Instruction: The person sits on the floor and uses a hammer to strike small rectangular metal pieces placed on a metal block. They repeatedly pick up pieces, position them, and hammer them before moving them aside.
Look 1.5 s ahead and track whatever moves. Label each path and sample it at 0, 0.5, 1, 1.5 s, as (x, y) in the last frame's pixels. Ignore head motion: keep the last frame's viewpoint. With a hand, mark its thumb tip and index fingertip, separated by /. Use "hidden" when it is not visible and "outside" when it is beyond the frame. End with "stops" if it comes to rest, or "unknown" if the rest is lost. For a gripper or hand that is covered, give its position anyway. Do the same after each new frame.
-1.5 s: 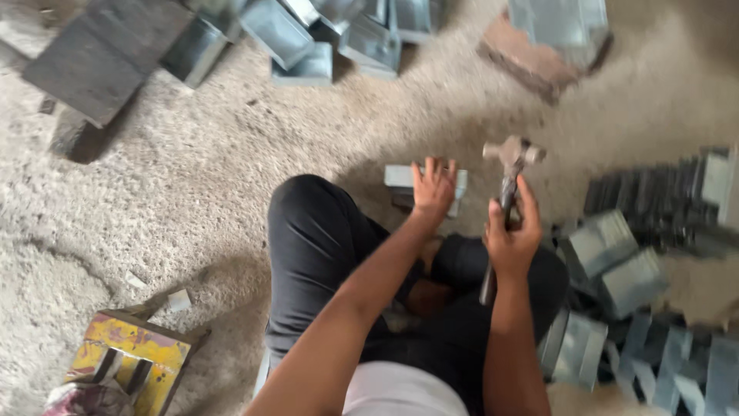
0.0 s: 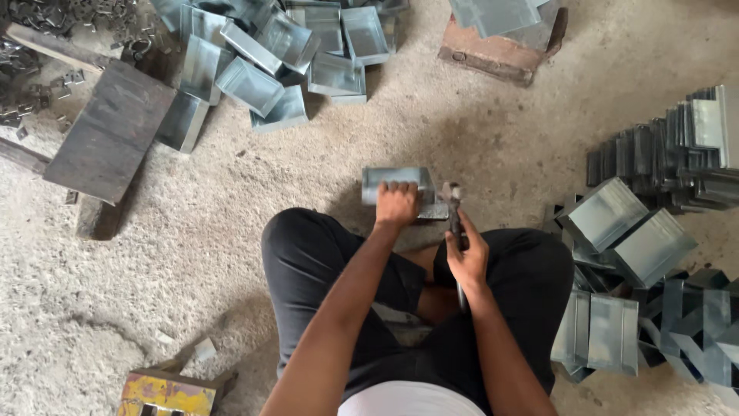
ball-peen hammer: (456, 228) (466, 220) (430, 206) (458, 212)
small rectangular sheet-metal box: (396, 183) (409, 176) (440, 181) (424, 177)
left hand: (418, 191)/(412, 187) (415, 156)/(410, 170) (410, 176)/(414, 189) (411, 169)/(412, 173)
right hand: (447, 227)/(462, 205) (455, 225)/(471, 201) (433, 221)/(441, 197) (447, 218)/(458, 191)

